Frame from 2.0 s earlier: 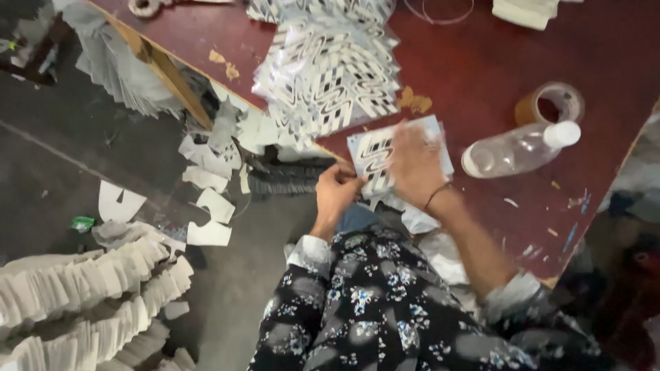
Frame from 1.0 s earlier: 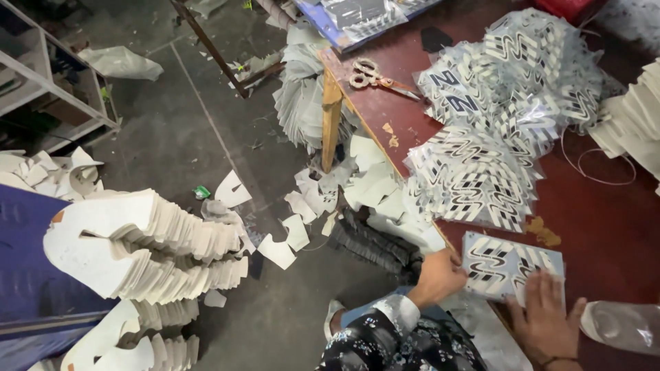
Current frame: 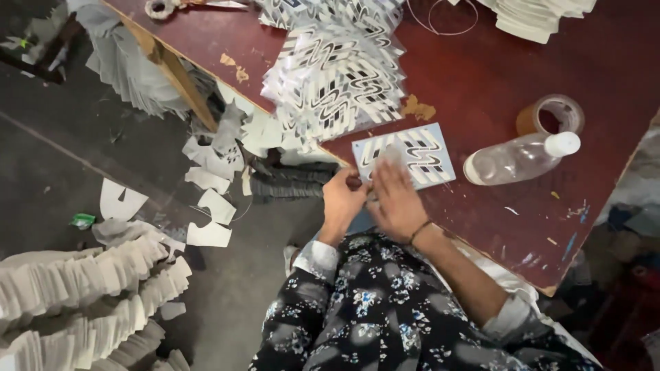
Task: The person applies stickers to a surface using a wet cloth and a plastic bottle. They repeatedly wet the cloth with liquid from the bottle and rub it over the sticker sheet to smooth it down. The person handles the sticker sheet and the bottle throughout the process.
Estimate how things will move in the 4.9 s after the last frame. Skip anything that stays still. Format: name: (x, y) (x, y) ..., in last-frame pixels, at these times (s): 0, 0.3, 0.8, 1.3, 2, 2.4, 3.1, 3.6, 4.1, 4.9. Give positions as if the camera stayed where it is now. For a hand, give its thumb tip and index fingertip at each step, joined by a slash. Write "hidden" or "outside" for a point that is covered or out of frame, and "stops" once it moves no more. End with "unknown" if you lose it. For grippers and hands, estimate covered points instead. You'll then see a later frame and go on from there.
small grey cloth: (390, 157) (375, 171) (414, 126) (419, 147) (425, 176) (412, 164) (441, 130) (379, 162) (397, 199) hidden
clear black-and-white sticker sheet: (404, 161) (404, 161) (400, 162) (402, 164) (393, 141) (348, 96) (348, 96) (348, 96) (348, 96) hidden
clear black-and-white sticker sheet: hidden hidden hidden hidden hidden (402, 163) (400, 164) (401, 167) (400, 166) (346, 100)
left hand: (368, 182)/(358, 174) (362, 186)/(356, 175) (367, 186)/(356, 178) (367, 185)/(361, 182) (363, 155)/(363, 153) (352, 164)/(346, 158) (369, 187)/(356, 176) (367, 189)/(357, 184) (366, 177)/(362, 169) (362, 180)/(351, 172)
right hand: (373, 197)/(384, 162) (375, 209)/(383, 167) (391, 172)/(389, 139) (393, 212)/(405, 165) (418, 172)/(419, 162) (424, 163)/(429, 143) (402, 146)/(414, 120) (363, 208)/(370, 169) (420, 212)/(400, 199) (391, 186)/(401, 150)

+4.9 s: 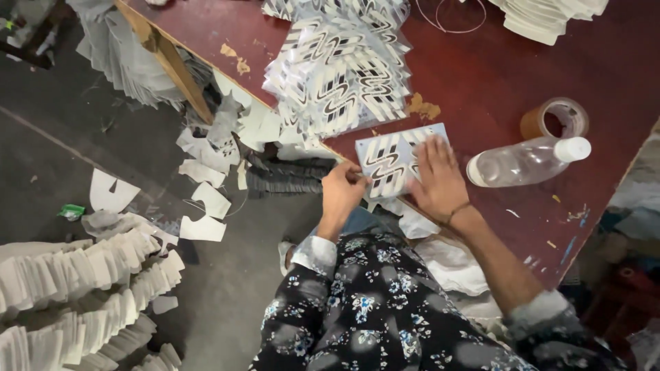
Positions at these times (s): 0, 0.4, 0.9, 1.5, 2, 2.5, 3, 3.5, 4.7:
clear black-and-white sticker sheet: (405, 161) (409, 163) (409, 160) (425, 152) (430, 151) (418, 103) hidden hidden hidden
clear black-and-white sticker sheet: hidden hidden hidden hidden hidden (426, 172) (435, 169) (424, 152) (431, 155)
left hand: (369, 177)/(359, 168) (369, 178)/(360, 174) (365, 176)/(361, 173) (385, 168)/(380, 167) (398, 164)/(386, 162) (378, 122)/(370, 112) (403, 187)/(399, 174) (385, 179)/(379, 167) (383, 162)/(381, 163)
right hand: (400, 184)/(411, 148) (380, 161)/(394, 125) (376, 214)/(375, 174) (413, 181)/(424, 145) (451, 170)/(446, 152) (487, 126)/(479, 112) (420, 183)/(428, 156) (418, 175)/(414, 153) (413, 211)/(396, 191)

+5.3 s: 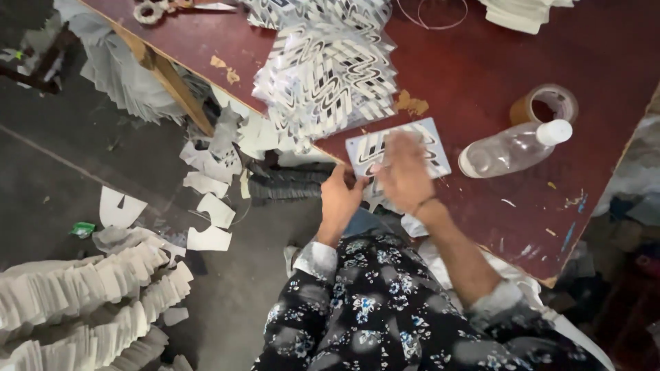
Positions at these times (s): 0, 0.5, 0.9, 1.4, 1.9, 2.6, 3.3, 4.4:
small grey cloth: hidden hidden hidden (404, 178) (418, 158) (385, 194) (385, 152) (369, 161)
clear black-and-white sticker sheet: (398, 156) (399, 165) (398, 162) (399, 164) (400, 160) (346, 87) hidden hidden
right hand: (373, 168)/(392, 140) (371, 193)/(374, 156) (390, 176)/(390, 143) (401, 215)/(398, 173) (379, 197)/(396, 157) (401, 209)/(381, 194) (374, 176)/(390, 139) (363, 200)/(369, 156)

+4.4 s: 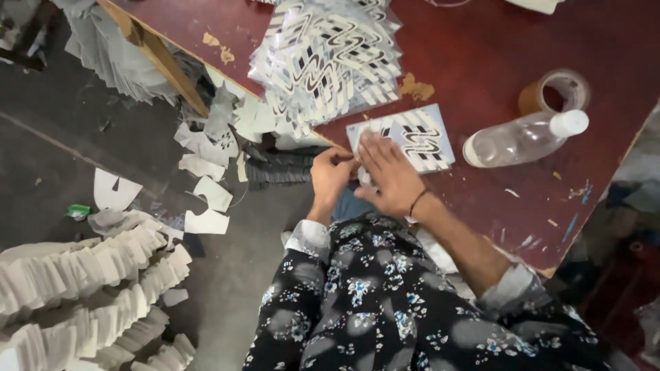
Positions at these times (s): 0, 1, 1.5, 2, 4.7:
small grey cloth: (366, 144) (365, 167) (415, 186) (423, 188) (533, 69)
clear black-and-white sticker sheet: (401, 143) (401, 142) (394, 145) (383, 102) hidden
left hand: (357, 161)/(351, 160) (356, 155)/(352, 157) (357, 157)/(354, 147) (280, 145)/(276, 143) (404, 139)/(384, 92)
right hand: (360, 185)/(366, 138) (362, 209)/(371, 160) (429, 199)/(417, 186) (433, 195)/(420, 182) (555, 151)/(557, 142)

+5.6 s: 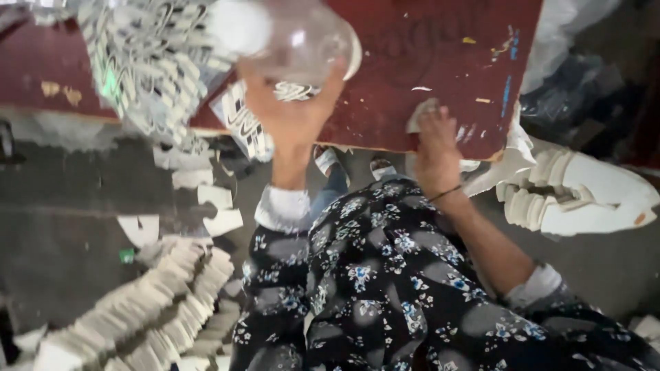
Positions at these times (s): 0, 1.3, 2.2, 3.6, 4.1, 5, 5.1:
clear plastic bottle with white cap: (291, 39) (315, 229) (389, 209) (341, 138) (391, 73) (471, 72) (471, 72)
small grey cloth: (423, 115) (387, 158) (404, 137) (440, 102) (493, 89) (404, 116) (375, 103)
left hand: (336, 74)/(272, 48) (302, 214)/(267, 211) (326, 176)/(351, 136) (336, 157)/(290, 114) (397, 89)/(347, 61) (393, 182)/(332, 177) (377, 175)/(318, 170)
right hand: (425, 139)/(419, 116) (407, 150)/(384, 138) (424, 132)/(405, 113) (462, 107)/(447, 75) (500, 92)/(492, 68) (412, 120)/(394, 101) (381, 99)/(368, 90)

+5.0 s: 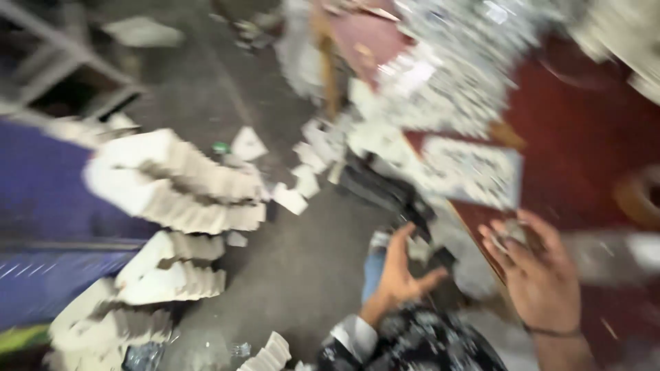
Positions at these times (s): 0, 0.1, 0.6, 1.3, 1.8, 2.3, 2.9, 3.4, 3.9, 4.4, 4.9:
small grey cloth: (513, 235) (496, 215) (489, 205) (484, 204) (477, 205) (459, 183) (474, 194) (455, 197) (456, 191) (466, 185) (416, 167)
clear black-and-white sticker sheet: (471, 173) (471, 173) (471, 173) (471, 173) (471, 173) (471, 173) (441, 175) (443, 180) (435, 170) (439, 167) (447, 173)
left hand: (441, 272)/(410, 224) (437, 256)/(405, 211) (424, 212)/(408, 168) (398, 195)/(390, 154) (401, 187)/(391, 157) (402, 195)/(387, 170) (401, 188)/(397, 181) (405, 197)/(398, 189) (402, 189)/(396, 181) (402, 184)/(395, 178) (405, 192)/(397, 186)
right hand: (515, 242)/(517, 221) (503, 216)/(500, 204) (523, 205)/(497, 195) (495, 207)/(492, 194) (489, 218)/(487, 203) (460, 194)/(463, 177) (478, 197)/(483, 185) (468, 201)/(462, 188) (460, 193)/(457, 184) (455, 206)/(463, 179) (431, 186)/(432, 162)

